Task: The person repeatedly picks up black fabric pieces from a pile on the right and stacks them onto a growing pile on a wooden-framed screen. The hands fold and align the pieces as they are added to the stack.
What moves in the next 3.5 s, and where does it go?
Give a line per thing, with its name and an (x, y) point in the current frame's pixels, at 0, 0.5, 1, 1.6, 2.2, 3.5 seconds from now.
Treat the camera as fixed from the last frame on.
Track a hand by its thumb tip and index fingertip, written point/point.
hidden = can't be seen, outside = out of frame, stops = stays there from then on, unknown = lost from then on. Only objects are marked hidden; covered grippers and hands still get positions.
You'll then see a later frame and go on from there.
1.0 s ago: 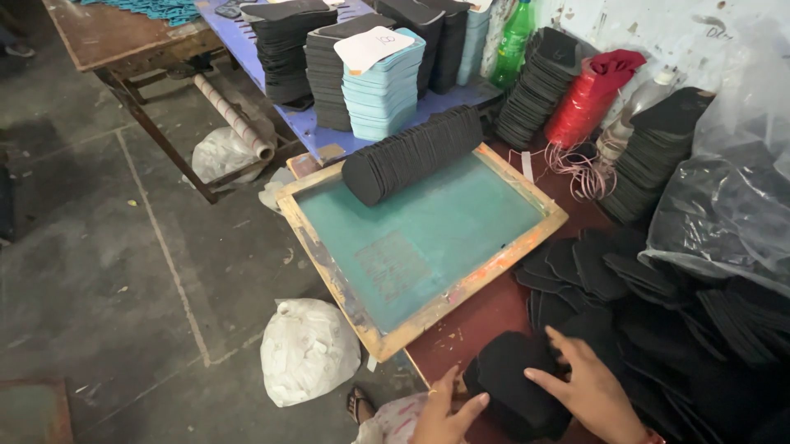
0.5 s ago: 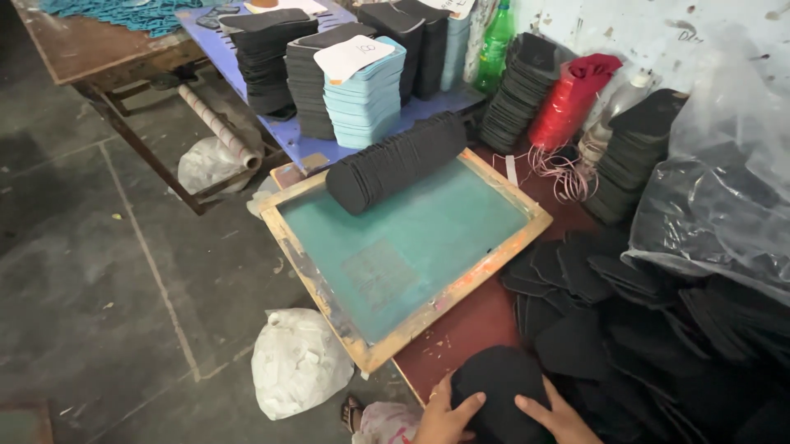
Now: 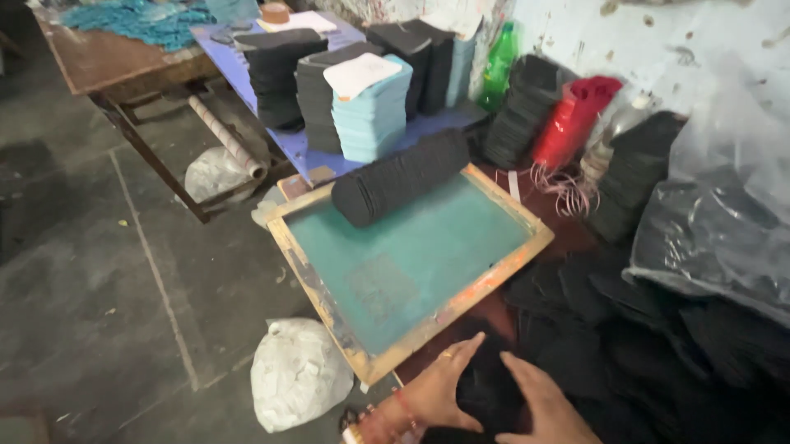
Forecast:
stack of black fabric pieces: (486, 390) (474, 372) (478, 375) (510, 367) (504, 387) (498, 380)
left hand: (479, 433)/(476, 336) (467, 422)/(437, 337) (442, 424)/(435, 372) (485, 387)/(470, 306) (493, 420)/(489, 327) (504, 417)/(486, 330)
right hand: (504, 432)/(519, 354) (498, 414)/(495, 349) (506, 379)/(503, 336) (543, 340)/(514, 335) (543, 364)/(532, 337) (520, 380)/(518, 339)

